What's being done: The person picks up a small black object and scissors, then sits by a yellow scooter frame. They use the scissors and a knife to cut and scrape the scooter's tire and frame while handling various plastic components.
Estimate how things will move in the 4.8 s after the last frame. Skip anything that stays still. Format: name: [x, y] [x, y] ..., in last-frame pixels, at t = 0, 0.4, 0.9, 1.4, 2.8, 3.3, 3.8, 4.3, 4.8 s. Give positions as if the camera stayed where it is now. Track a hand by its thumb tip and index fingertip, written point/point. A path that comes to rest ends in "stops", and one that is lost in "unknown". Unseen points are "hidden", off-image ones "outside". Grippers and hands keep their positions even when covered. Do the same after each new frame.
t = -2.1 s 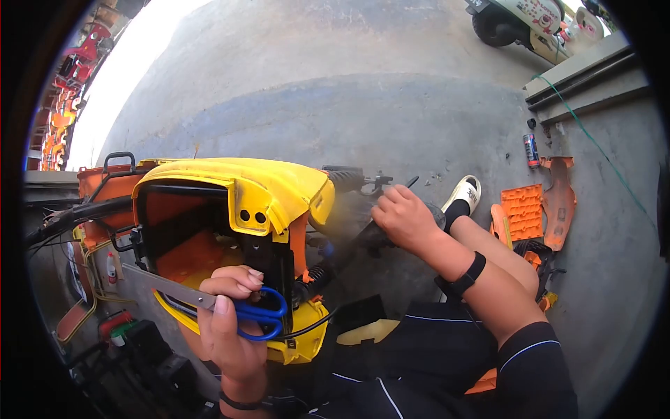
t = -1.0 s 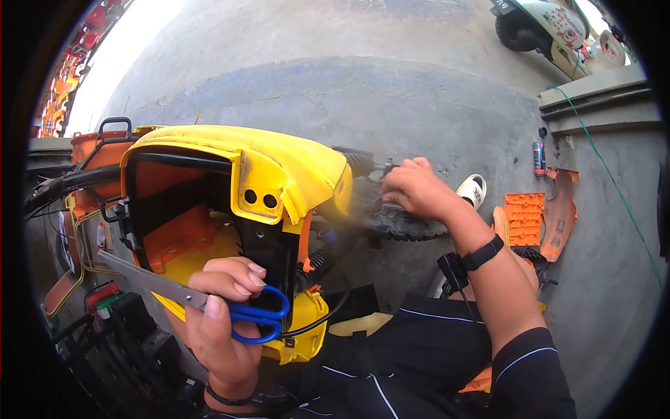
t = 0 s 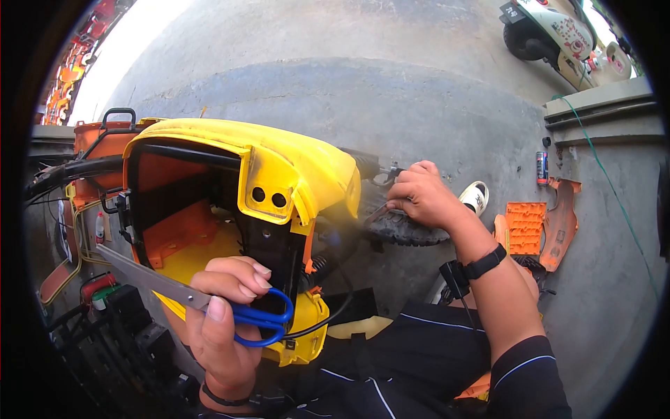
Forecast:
blue-handled scissors: [207, 302] [206, 301] [204, 298] [204, 294] [185, 285] [519, 358] [468, 327] [457, 320] [474, 340]
black-handled knife: [387, 206] [384, 208] [391, 204] [398, 199] [497, 239] hidden hidden hidden hidden
left hand: [219, 306]/[243, 293] [220, 306]/[243, 293] [219, 304]/[242, 292] [219, 307]/[244, 294] [184, 338]/[220, 306] [490, 403]/[495, 329] [237, 289]/[195, 231] [210, 231]/[226, 219] [216, 231]/[239, 223]
right hand: [394, 206]/[394, 202] [390, 206]/[391, 206] [398, 201]/[400, 202] [393, 208]/[394, 210] [481, 266]/[481, 239] [537, 372]/[525, 365] [470, 328]/[465, 330] [459, 323]/[452, 325] [521, 321]/[512, 315]

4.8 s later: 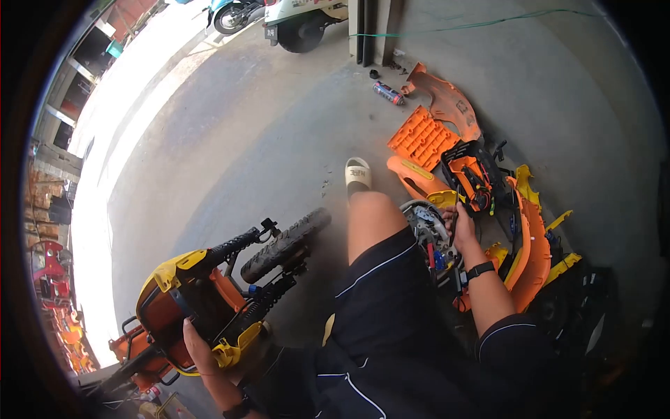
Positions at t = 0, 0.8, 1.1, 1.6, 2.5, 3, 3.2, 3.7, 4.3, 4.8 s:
black-handled knife: hidden [248, 228] [249, 230] [250, 240] [238, 274] [249, 271] [254, 270] [264, 268] [261, 235] [266, 233]
left hand: [186, 320]/[197, 314] [188, 324]/[197, 319] [191, 325]/[198, 319] [193, 327]/[200, 319] [236, 305]/[211, 294] [255, 290]/[255, 287] [260, 282]/[268, 279] [265, 280]/[278, 276] [284, 289]/[279, 279] [279, 282]/[274, 274]
right hand: [460, 203]/[447, 209] [245, 236]/[257, 231] [256, 234]/[253, 231] [254, 242]/[251, 244] [248, 281]/[224, 273] [253, 274]/[221, 252] [234, 231]/[244, 228] [246, 260]/[261, 266] [252, 222]/[262, 230] [256, 223]/[266, 230]

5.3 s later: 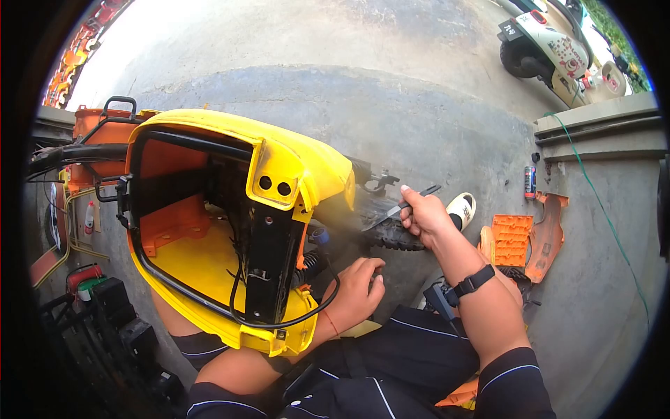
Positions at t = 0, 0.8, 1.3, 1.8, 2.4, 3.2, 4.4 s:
left hand: [380, 279]/[382, 265] [371, 231]/[370, 225] [369, 230]/[370, 229] [370, 228]/[371, 227] [362, 233]/[364, 232] [360, 233]/[361, 234] [361, 224]/[363, 223]

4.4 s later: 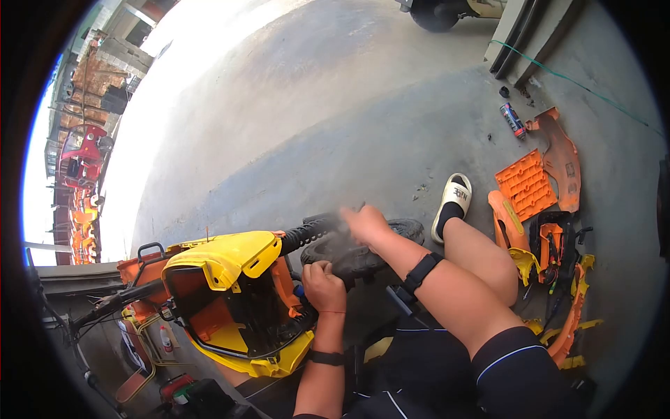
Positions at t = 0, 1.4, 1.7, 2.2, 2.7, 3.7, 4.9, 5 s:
black-handled knife: [348, 230] [344, 235] [346, 232] [337, 240] [343, 239] [349, 234] [349, 229] [347, 228]
right hand: [344, 209]/[351, 231] [339, 218]/[348, 227] [343, 205]/[349, 201] [332, 237]/[340, 230] [339, 244]/[343, 241] [346, 243]/[348, 242] [343, 246]/[346, 244] [342, 248]/[345, 245]

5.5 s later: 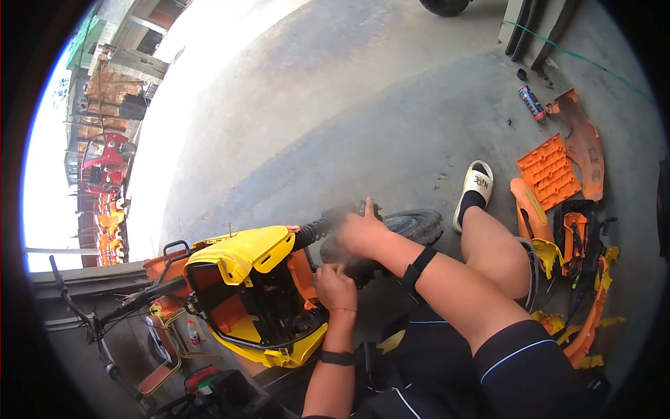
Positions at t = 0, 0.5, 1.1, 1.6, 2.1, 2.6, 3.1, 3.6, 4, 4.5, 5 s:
black-handled knife: [353, 233] [361, 223] [363, 230] [360, 236] [360, 242] [361, 242] [366, 240] [362, 236] [359, 238] [358, 235] [374, 231]
left hand: [339, 268]/[337, 270] [347, 257]/[345, 258] [349, 263]/[346, 261] [347, 263]/[345, 263] [349, 264]/[346, 264] [345, 265]/[342, 265] [348, 261]/[348, 262] [346, 261]/[344, 260] [347, 262]/[345, 261] [350, 263]/[347, 262] [351, 261]/[345, 257]
right hand: [352, 248]/[352, 245] [357, 237]/[361, 229] [363, 243]/[362, 236] [352, 247]/[359, 237] [354, 237]/[361, 228] [355, 238]/[361, 229] [363, 233]/[367, 228] [355, 229]/[359, 224] [352, 230]/[355, 226] [348, 208]/[361, 193] [371, 210]/[379, 198]

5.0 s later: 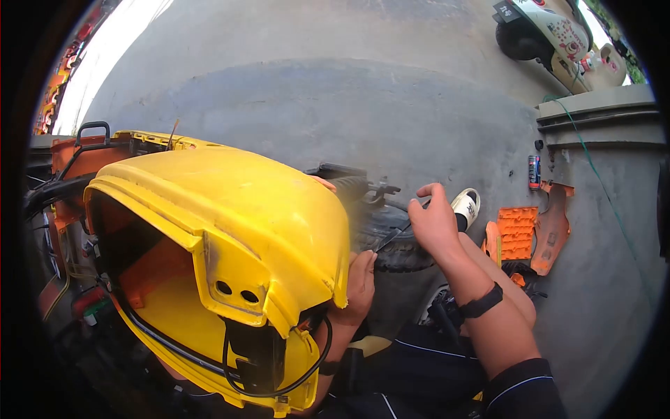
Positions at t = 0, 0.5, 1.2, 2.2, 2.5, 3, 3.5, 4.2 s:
black-handled knife: [403, 227] [402, 226] [398, 227] [396, 231] [392, 234] [389, 233] [392, 245] [490, 250]
left hand: [373, 258]/[372, 253] [371, 257]/[370, 252] [367, 259]/[363, 257] [364, 262]/[360, 265] [357, 265]/[355, 268] [363, 263]/[359, 266] [356, 276]/[357, 275] [419, 317]/[431, 324]
right hand: [416, 202]/[426, 192] [414, 197]/[410, 193] [411, 200]/[403, 203] [410, 199]/[405, 203] [407, 200]/[402, 204] [408, 198]/[404, 203] [409, 204]/[407, 191] [527, 238]/[509, 196]

